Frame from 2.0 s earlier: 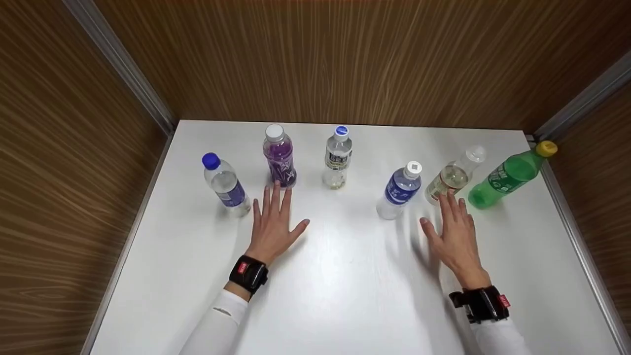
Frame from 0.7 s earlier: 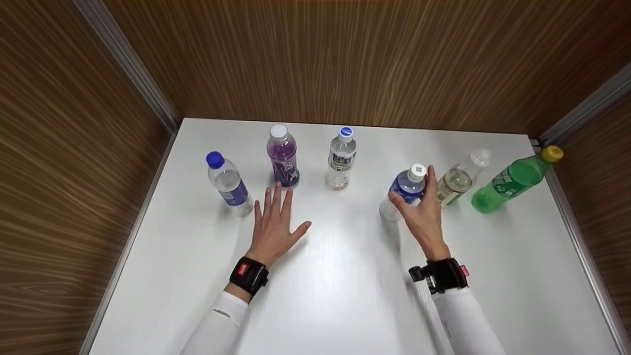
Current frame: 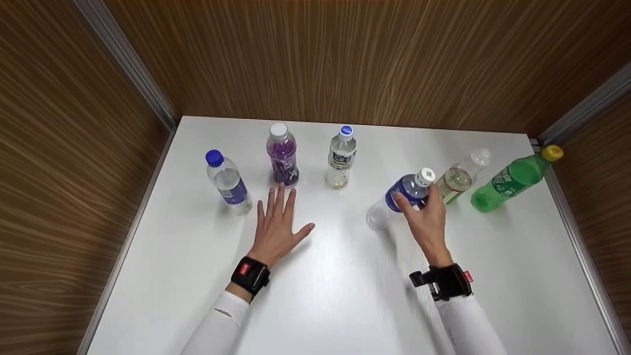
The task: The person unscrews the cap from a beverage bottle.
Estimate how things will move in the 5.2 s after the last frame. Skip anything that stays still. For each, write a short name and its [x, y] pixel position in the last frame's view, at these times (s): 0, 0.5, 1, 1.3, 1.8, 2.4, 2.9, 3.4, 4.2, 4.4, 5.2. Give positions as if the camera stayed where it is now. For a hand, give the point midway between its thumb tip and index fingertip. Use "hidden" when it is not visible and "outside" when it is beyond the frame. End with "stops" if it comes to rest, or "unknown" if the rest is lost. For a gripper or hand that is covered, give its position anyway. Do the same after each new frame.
clear bottle with wide blue label: [399, 199] [382, 207] [366, 210] [361, 213] [358, 215] [351, 221] [351, 224] [353, 224] [351, 229] stops
white bottle cap: [426, 177] [419, 184] [398, 188] [392, 191] [389, 194] [383, 203] [383, 209] [384, 207] [380, 211] [382, 213] [386, 214]
right hand: [412, 186] [400, 193] [382, 196] [376, 199] [373, 203] [403, 192] [390, 197] [388, 196] [380, 204] [380, 207] [386, 209]

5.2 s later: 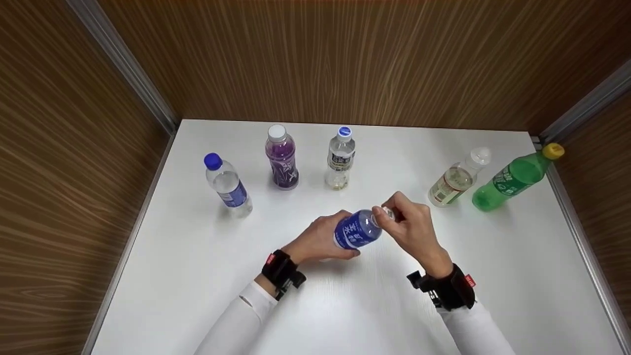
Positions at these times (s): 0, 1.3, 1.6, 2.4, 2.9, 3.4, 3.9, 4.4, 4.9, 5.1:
clear bottle with wide blue label: [353, 233] [355, 235] [356, 227] [352, 224] [351, 226] [351, 228] [350, 230] [349, 227] stops
left hand: [363, 236] [366, 239] [361, 227] [355, 221] [355, 223] [357, 227] [356, 230] [354, 225] stops

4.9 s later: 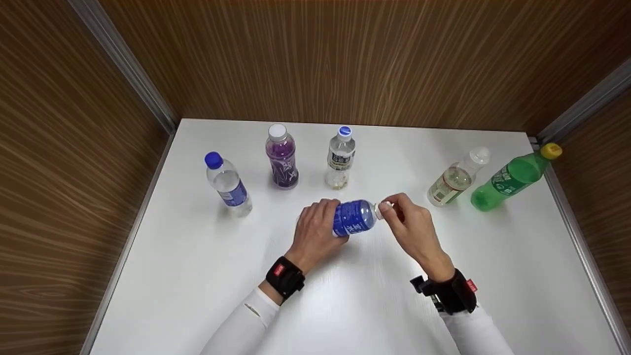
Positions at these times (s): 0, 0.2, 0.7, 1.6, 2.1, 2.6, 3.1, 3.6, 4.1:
right hand: [388, 203] [386, 204] [385, 206] [386, 205] [382, 208] [381, 208] [385, 208] [391, 206] [390, 218]

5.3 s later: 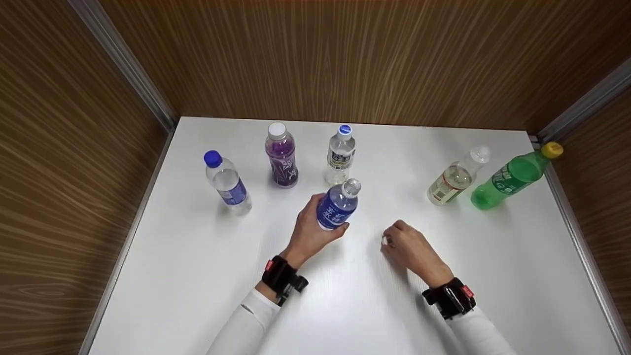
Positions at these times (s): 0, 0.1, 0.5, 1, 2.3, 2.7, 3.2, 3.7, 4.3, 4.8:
clear bottle with wide blue label: [334, 210] [334, 210] [335, 208] [335, 207] [347, 201] [369, 193] [380, 178] stops
left hand: [344, 208] [344, 207] [344, 206] [345, 205] [354, 200] [375, 191] [387, 175] [387, 177] [367, 188] [335, 176]
right hand: [390, 240] [390, 241] [390, 242] [389, 242] [389, 241] [407, 220] [412, 226] stops

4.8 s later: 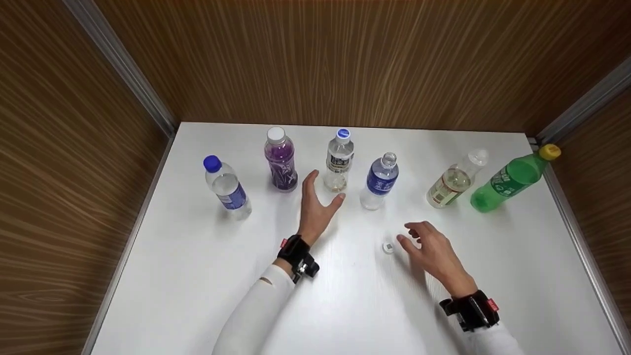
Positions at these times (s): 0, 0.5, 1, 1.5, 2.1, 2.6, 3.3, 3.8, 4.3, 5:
clear bottle with black and white label: [338, 163] [338, 163] [341, 162] [334, 176] [330, 202] [331, 214] [336, 219] [337, 222] [341, 232] [342, 231]
white cap with blue top: [343, 135] [343, 135] [345, 135] [343, 152] [351, 182] [367, 206] [374, 216] [376, 218] [381, 223] [382, 220]
left hand: [335, 180] [343, 159] [349, 157] [343, 170] [338, 196] [340, 211] [346, 217] [347, 220] [352, 228] [355, 229]
right hand: [407, 230] [408, 232] [410, 232] [407, 226] [400, 219] [391, 206] [380, 207] [378, 212] [382, 218] [385, 214]

